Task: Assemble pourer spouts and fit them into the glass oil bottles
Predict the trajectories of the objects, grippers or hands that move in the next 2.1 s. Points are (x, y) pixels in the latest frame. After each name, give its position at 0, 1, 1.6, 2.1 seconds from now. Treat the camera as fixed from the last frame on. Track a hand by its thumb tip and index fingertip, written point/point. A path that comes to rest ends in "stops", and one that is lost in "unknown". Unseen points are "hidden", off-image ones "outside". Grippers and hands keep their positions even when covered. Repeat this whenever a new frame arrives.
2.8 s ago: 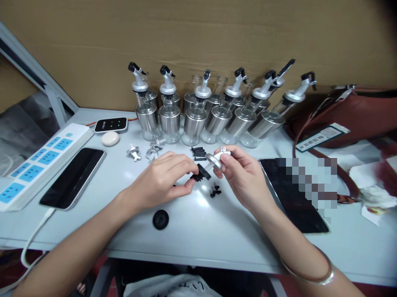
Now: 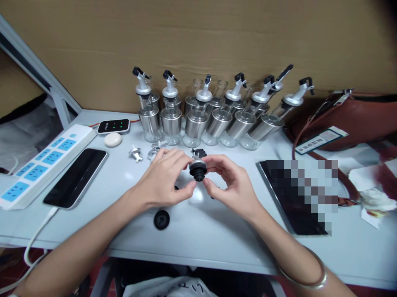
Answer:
silver pourer spout: (198, 163) (194, 170) (197, 173) (201, 164)
black ribbed rubber stopper: (198, 172) (195, 179) (197, 181) (201, 173)
left hand: (193, 179)/(192, 171) (187, 186)/(185, 182) (189, 185)/(185, 185) (192, 177)/(199, 169)
right hand: (202, 180)/(202, 164) (202, 186)/(196, 172) (203, 188)/(204, 181) (204, 180)/(208, 172)

